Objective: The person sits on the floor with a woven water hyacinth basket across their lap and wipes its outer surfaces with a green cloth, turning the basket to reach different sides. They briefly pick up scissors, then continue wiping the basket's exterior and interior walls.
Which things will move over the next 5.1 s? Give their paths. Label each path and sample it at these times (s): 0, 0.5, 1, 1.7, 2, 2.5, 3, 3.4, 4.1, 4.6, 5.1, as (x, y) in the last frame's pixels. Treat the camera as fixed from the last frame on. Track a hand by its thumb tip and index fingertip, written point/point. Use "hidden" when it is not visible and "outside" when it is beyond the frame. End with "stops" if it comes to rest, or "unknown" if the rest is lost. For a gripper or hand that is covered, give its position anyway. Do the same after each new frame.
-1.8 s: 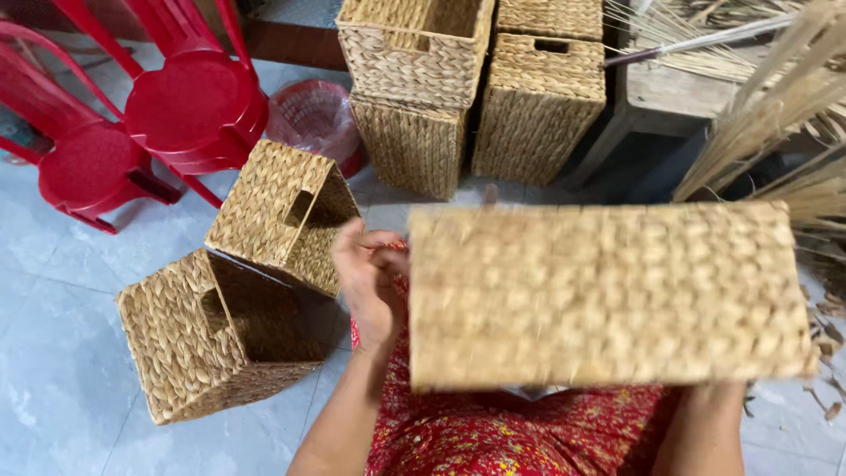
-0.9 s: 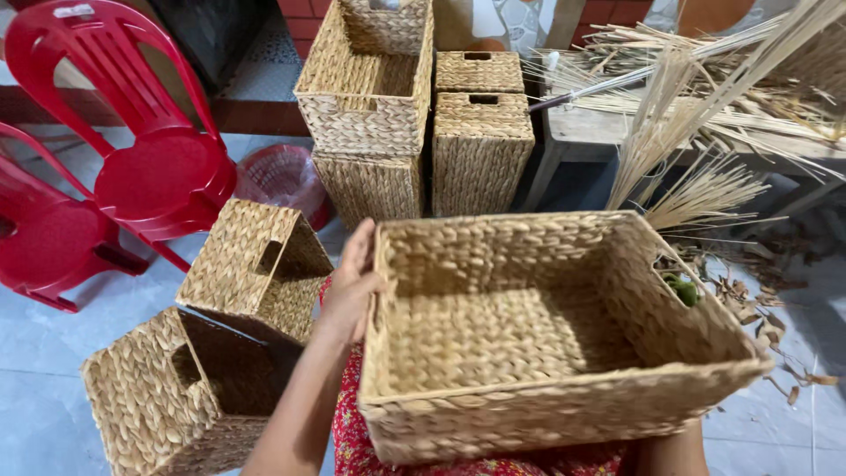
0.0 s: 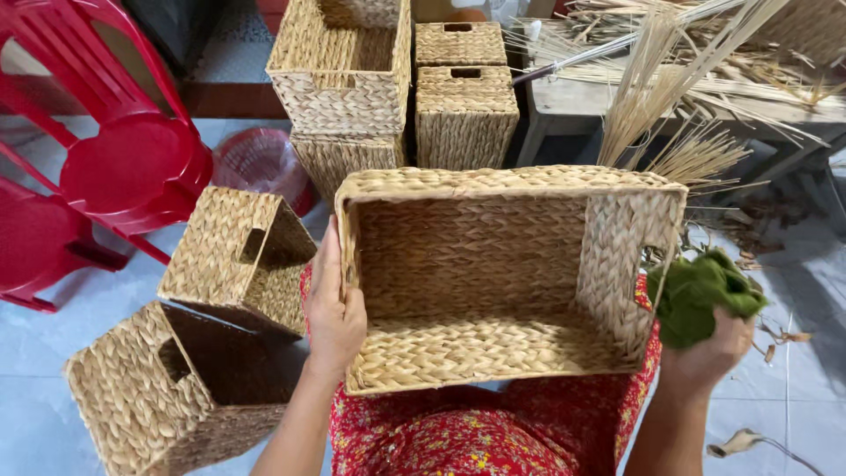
woven water hyacinth basket: (502, 275) (512, 274) (510, 277) (508, 275) (515, 276) (504, 274) (520, 274) (513, 271) (512, 274) (509, 272) (515, 274)
green cloth: (701, 297) (395, 337) (547, 304) (478, 309) (547, 307) (396, 331) (534, 304) (530, 305) (523, 307) (405, 333) (535, 308)
left hand: (344, 285)/(330, 224) (355, 296)/(340, 239) (361, 297)/(345, 239) (359, 293)/(344, 235) (366, 292)/(353, 236) (358, 293)/(344, 237) (371, 293)/(359, 238) (362, 292)/(349, 236) stops
right hand: (701, 294)/(699, 272) (405, 349)/(412, 331) (545, 311)/(557, 304) (485, 320)/(487, 303) (544, 313)/(549, 299) (406, 342)/(409, 324) (527, 309)/(536, 299) (394, 334)/(401, 320) (513, 317)/(520, 306) (418, 346)/(413, 323) (539, 312)/(546, 306)

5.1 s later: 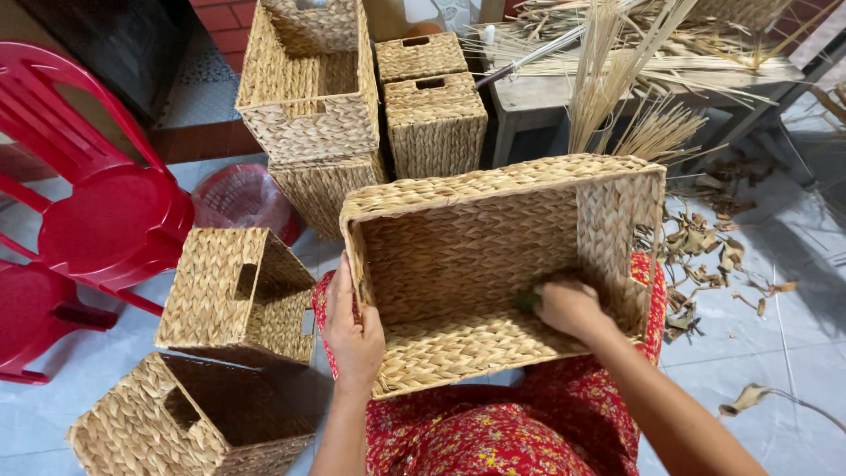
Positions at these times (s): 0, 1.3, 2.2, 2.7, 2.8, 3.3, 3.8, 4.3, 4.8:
green cloth: (529, 300) (422, 337) (468, 311) (488, 302) (532, 292) (424, 330) (534, 296) (416, 334) (534, 293)
right hand: (533, 303)/(539, 297) (432, 344)/(435, 326) (467, 319)/(477, 318) (498, 309)/(491, 293) (537, 297)/(529, 284) (427, 339)/(427, 321) (537, 299)/(535, 295) (419, 343)/(416, 326) (538, 296)/(526, 282)

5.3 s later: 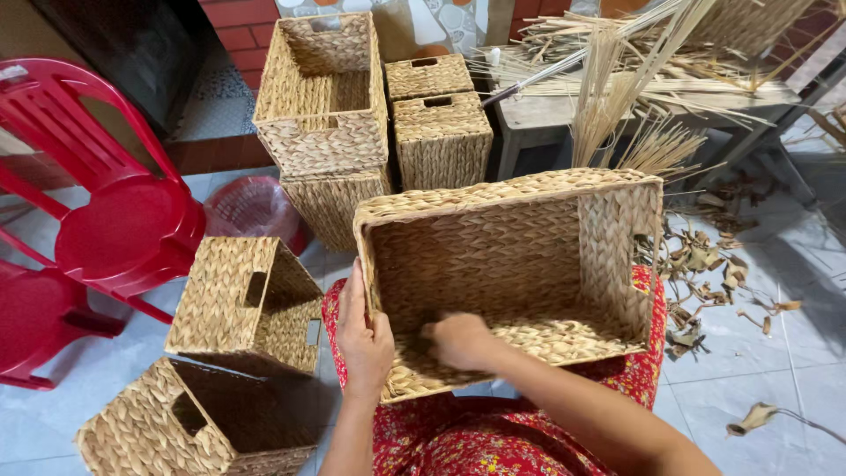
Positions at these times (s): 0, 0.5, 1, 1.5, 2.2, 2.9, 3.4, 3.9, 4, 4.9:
woven water hyacinth basket: (508, 278) (513, 280) (511, 280) (512, 277) (478, 237) (480, 232) (466, 225) (485, 234) (491, 233) (498, 234)
green cloth: (427, 336) (550, 307) (408, 353) (546, 308) (512, 310) (485, 317) (479, 323) (498, 312) (503, 308) (494, 309)
left hand: (370, 314)/(354, 262) (377, 319)/(359, 268) (371, 320)/(352, 269) (384, 325)/(363, 289) (367, 298)/(370, 258) (433, 118)/(440, 81) (414, 261)/(387, 202) (433, 296)/(415, 241) (441, 298)/(427, 244) (444, 300)/(436, 249)
right hand: (436, 348)/(428, 333) (554, 310)/(542, 301) (417, 366)/(406, 342) (556, 313)/(546, 299) (524, 311)/(523, 291) (490, 327)/(489, 306) (489, 334)/(486, 314) (473, 334)/(463, 319) (508, 315)/(499, 301) (498, 318)/(493, 314)

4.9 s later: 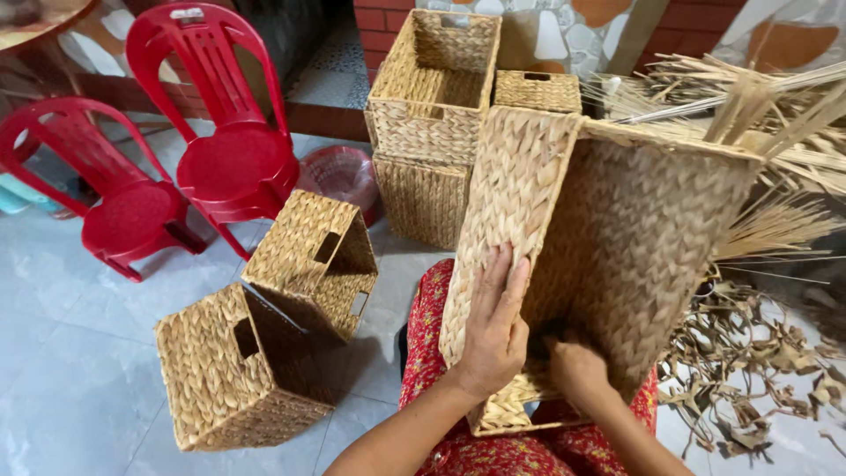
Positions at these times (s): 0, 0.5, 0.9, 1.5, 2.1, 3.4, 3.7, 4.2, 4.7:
woven water hyacinth basket: (588, 264) (583, 273) (580, 269) (583, 276) (582, 275) (579, 272) (579, 274) (565, 261) (584, 265)
green cloth: (546, 338) (524, 336) (530, 340) (539, 346) (525, 333) hidden (543, 346) (533, 345) (529, 356)
left hand: (511, 312)/(522, 260) (506, 315)/(514, 263) (508, 312)/(517, 260) (510, 314)/(521, 266) (508, 319)/(518, 269) (507, 317)/(518, 267) (504, 324)/(514, 272) (480, 383)/(449, 321) (480, 381)/(447, 326)
right hand: (548, 349)/(544, 343) (522, 354)/(520, 336) (504, 358)/(503, 338) (547, 355)/(545, 334) (520, 355)/(517, 330) (480, 365)/(482, 340) (547, 350)/(547, 338) (545, 360)/(547, 337) (536, 369)/(543, 347)

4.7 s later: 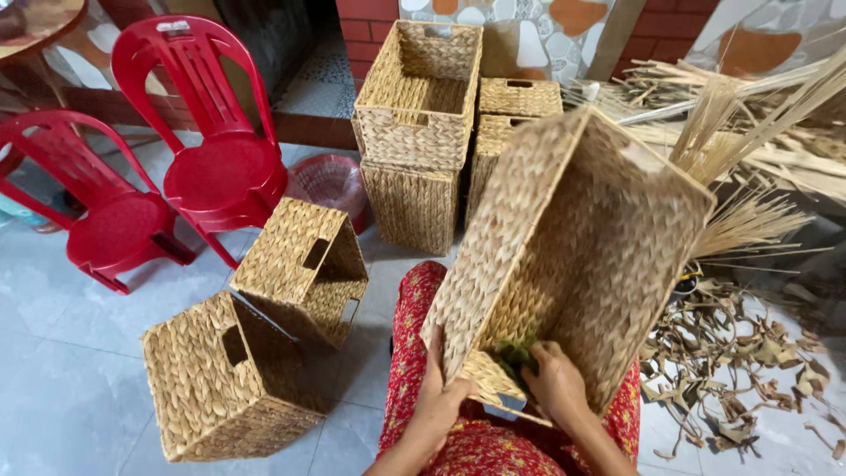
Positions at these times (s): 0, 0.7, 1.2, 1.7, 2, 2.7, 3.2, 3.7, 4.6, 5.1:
woven water hyacinth basket: (568, 264) (575, 300) (546, 320) (553, 317) (558, 317) (557, 323) (548, 315) (537, 307) (559, 323) (546, 320)
green cloth: (518, 357) (567, 327) (465, 337) (491, 339) (540, 359) (571, 369) (454, 344) (570, 369) (580, 387) (456, 370)
left hand: (469, 382)/(436, 328) (419, 241)/(419, 194) (438, 264)/(444, 217) (426, 290)/(435, 243) (432, 291)/(442, 245) (430, 291)/(438, 245) (420, 302)/(424, 254) (430, 301)/(432, 258) (419, 311)/(427, 272) (412, 314)/(418, 273)
right hand: (526, 370)/(532, 348) (574, 312)/(581, 301) (464, 337)/(468, 323) (498, 357)/(491, 338) (538, 363)/(540, 354) (571, 376)/(564, 356) (452, 353)/(450, 334) (562, 360)/(557, 340) (578, 407)/(571, 382) (470, 410)/(458, 377)

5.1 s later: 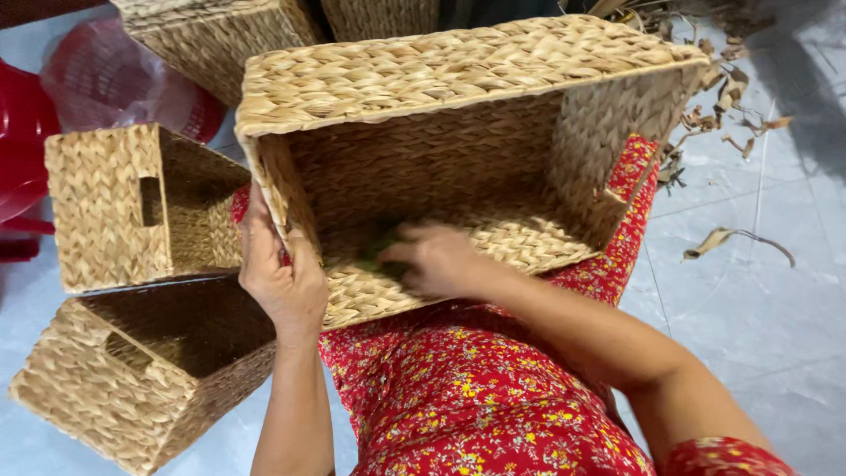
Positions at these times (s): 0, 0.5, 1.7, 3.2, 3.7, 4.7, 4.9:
woven water hyacinth basket: (456, 165) (456, 163) (458, 148) (472, 151) (472, 143) stops
green cloth: (383, 249) (443, 232) (376, 176) (515, 94) (374, 145) (348, 191) (400, 172)
left hand: (287, 232)/(261, 180) (292, 218)/(248, 163) (293, 170)/(248, 100) (309, 187)/(278, 108) (308, 166)/(275, 96) (305, 177)/(266, 103) (308, 182)/(265, 111)
right hand: (413, 281)/(388, 255) (451, 256)/(435, 231) (381, 182)/(367, 145) (519, 145)/(498, 104) (383, 202)/(363, 163) (363, 230)/(336, 206) (429, 203)/(400, 192)

